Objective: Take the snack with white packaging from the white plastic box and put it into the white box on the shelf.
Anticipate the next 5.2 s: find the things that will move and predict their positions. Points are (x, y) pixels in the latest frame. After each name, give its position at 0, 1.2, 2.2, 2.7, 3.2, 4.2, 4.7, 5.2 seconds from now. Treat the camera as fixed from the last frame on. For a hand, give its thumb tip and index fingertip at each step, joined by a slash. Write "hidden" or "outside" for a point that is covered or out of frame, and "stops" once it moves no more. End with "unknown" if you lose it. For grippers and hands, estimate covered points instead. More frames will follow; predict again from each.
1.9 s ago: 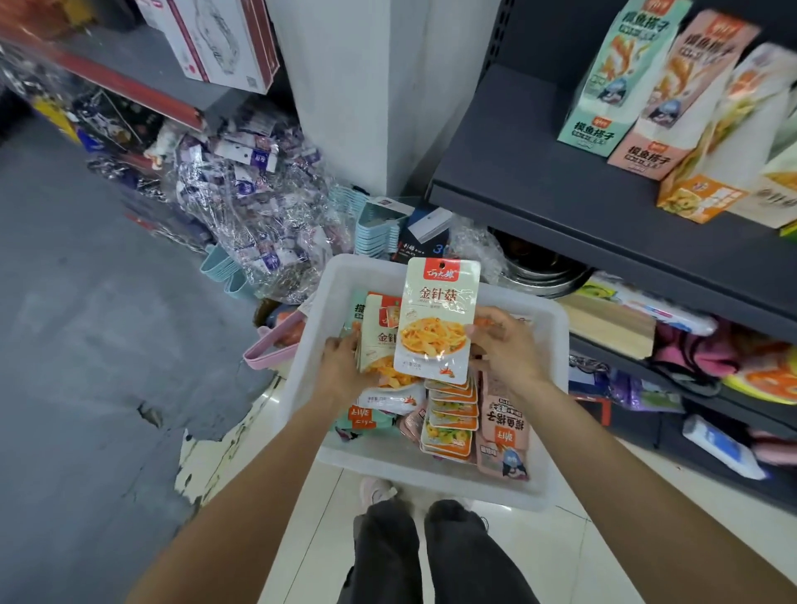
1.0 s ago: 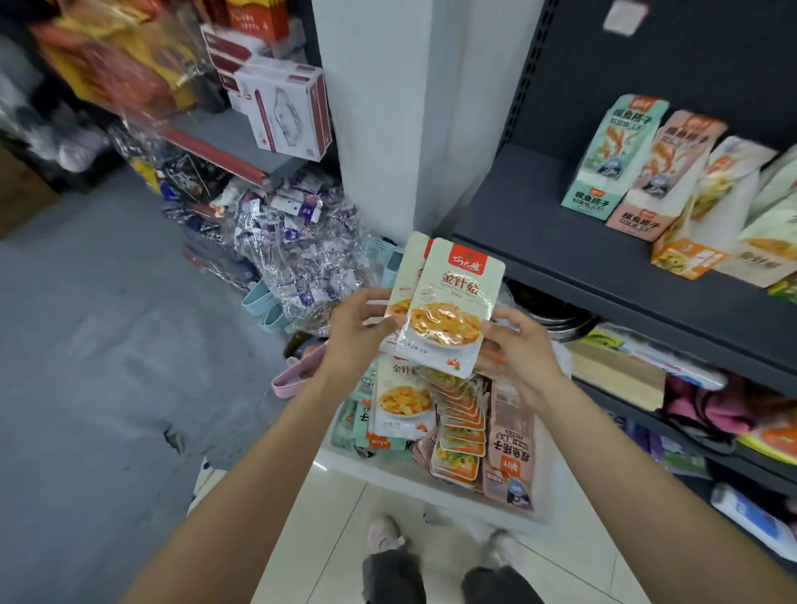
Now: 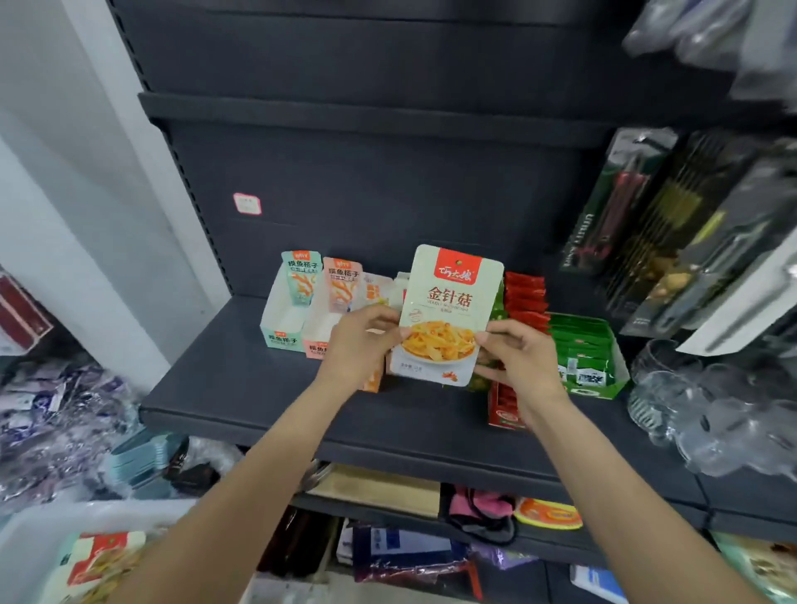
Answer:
white enoki snack pouch: (446, 316) (440, 226) (414, 266) (417, 277) (416, 281) (419, 278) (413, 283) hidden
left hand: (410, 326)/(408, 320) (391, 288)/(394, 285) (392, 267)/(391, 258) (395, 269)/(396, 264) (392, 277)/(397, 273) (399, 278)/(400, 273) (312, 346)/(318, 339) outside/(100, 593)
right hand: (478, 334)/(477, 329) (464, 246)/(462, 243) (442, 262)/(441, 259) (440, 281)/(442, 285) (440, 279)/(435, 273) (441, 279)/(438, 274) (371, 350)/(360, 343) (167, 565)/(176, 549)

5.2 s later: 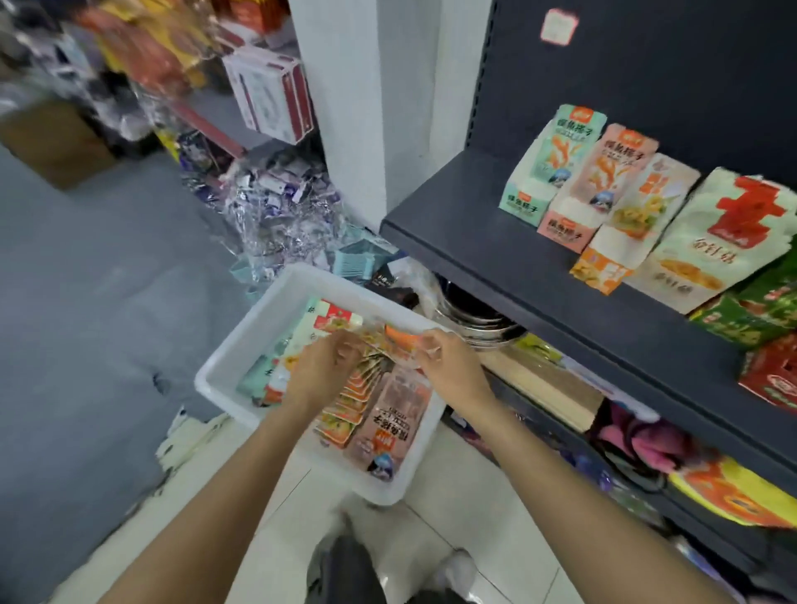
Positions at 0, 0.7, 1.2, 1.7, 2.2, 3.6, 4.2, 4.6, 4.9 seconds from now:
white enoki snack pouch: (305, 342) (313, 353) (296, 342) (310, 314) (347, 332) outside outside (781, 172) (772, 172)
white enoki snack pouch: hidden hidden (232, 343) (232, 343) (274, 333) hidden hidden hidden hidden
left hand: (358, 348)/(360, 342) (307, 377)/(297, 323) (269, 337)/(281, 305) (281, 319)/(283, 303) (292, 357)/(290, 339) (728, 229)/(729, 228) (742, 215)/(743, 196) (734, 188)/(724, 173) (742, 157)/(733, 157)
right hand: (413, 348)/(414, 340) (325, 359)/(347, 332) (323, 350)/(346, 329) (334, 315)/(331, 309) (367, 327)/(368, 324) outside outside outside outside

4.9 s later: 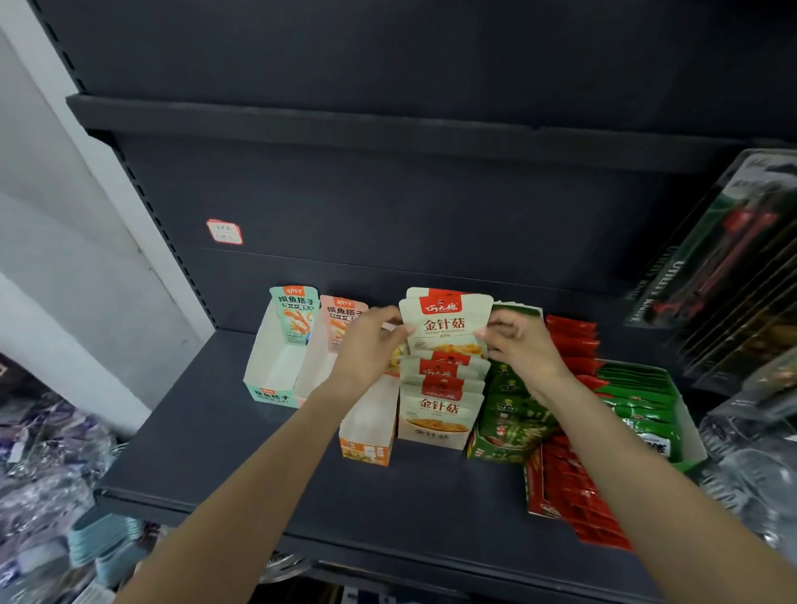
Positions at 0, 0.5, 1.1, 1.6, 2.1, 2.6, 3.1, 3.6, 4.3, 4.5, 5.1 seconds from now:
white enoki snack pouch: (445, 324) (462, 326) (445, 335) (447, 339) (446, 336) (446, 336) hidden hidden hidden hidden hidden
left hand: (413, 322)/(412, 318) (428, 329)/(422, 330) (413, 326)/(419, 317) (416, 330)/(418, 327) (356, 360)/(360, 346) outside outside outside outside outside outside
right hand: (475, 330)/(472, 322) (482, 317)/(483, 306) (476, 333)/(466, 321) (477, 341)/(472, 331) (436, 371)/(428, 356) outside outside outside outside outside outside

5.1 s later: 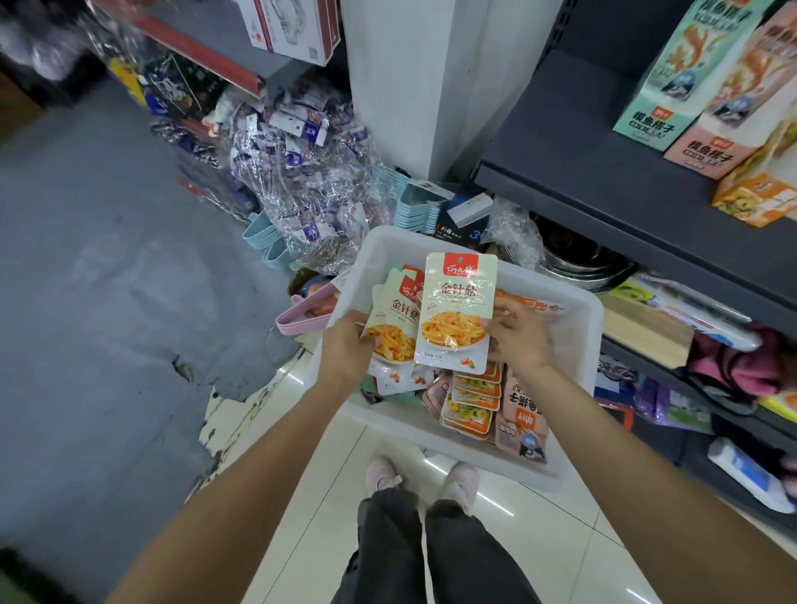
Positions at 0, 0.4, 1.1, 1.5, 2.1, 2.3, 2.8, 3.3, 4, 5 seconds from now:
white enoki snack pouch: (456, 313) (462, 282) outside outside outside outside outside outside outside outside
white enoki snack pouch: (395, 324) (372, 257) outside outside outside outside outside outside outside hidden
left hand: (371, 333)/(369, 318) (349, 274)/(348, 281) outside outside outside outside outside outside outside outside
right hand: (481, 320)/(481, 302) (489, 300)/(487, 289) outside outside outside outside outside outside outside outside

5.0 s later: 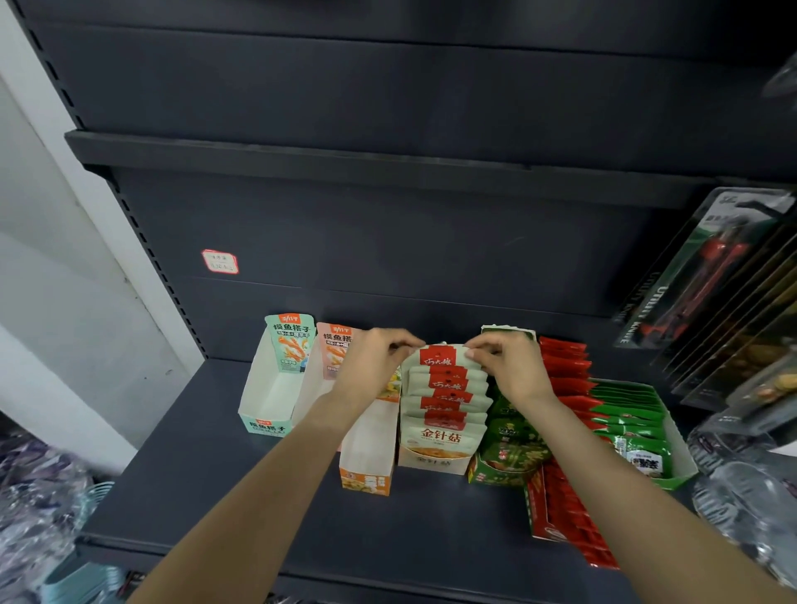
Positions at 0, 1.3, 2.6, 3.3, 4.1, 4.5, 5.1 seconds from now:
white enoki snack pouch: (442, 359) (418, 438) hidden hidden hidden hidden hidden
white enoki snack pouch: outside outside outside outside (490, 315) (479, 313) (446, 354)
left hand: (412, 347)/(422, 340) outside outside outside (438, 414)/(421, 358) (439, 421)/(427, 385) (412, 380)/(412, 353)
right hand: (466, 351)/(461, 348) outside outside outside (526, 341)/(528, 340) (520, 325)/(519, 326) (485, 352)/(481, 346)

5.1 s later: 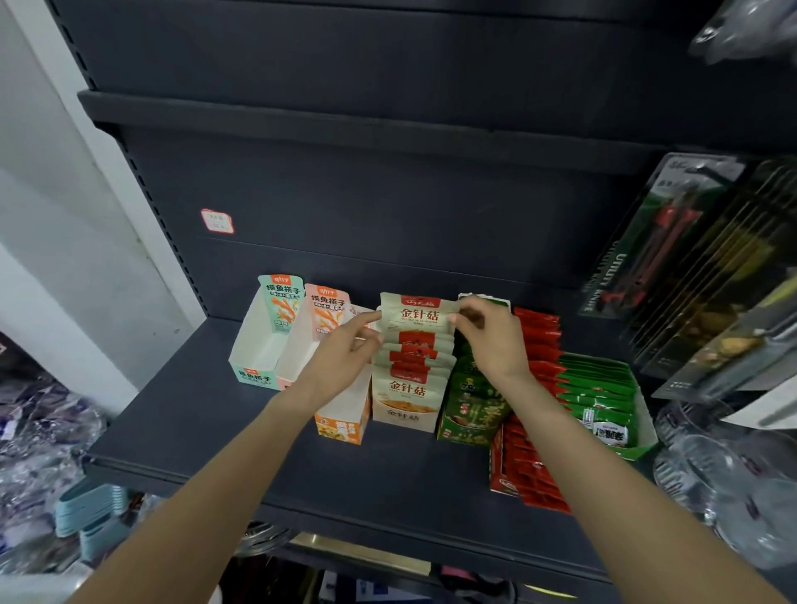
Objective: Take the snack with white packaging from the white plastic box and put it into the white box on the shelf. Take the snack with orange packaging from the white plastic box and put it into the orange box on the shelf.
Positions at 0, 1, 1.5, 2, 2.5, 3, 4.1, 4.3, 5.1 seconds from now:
small orange and white snack packet: hidden hidden hidden outside outside outside outside outside (176, 454)
small orange and white snack packet: hidden hidden hidden outside outside outside outside outside (364, 417)
left hand: (379, 332)/(384, 309) (368, 327)/(369, 309) (135, 524)/(144, 490) outside outside outside outside outside (218, 415)/(229, 394)
right hand: (450, 311)/(448, 306) (426, 317)/(423, 300) (197, 513)/(192, 497) outside outside outside outside outside (386, 394)/(373, 375)

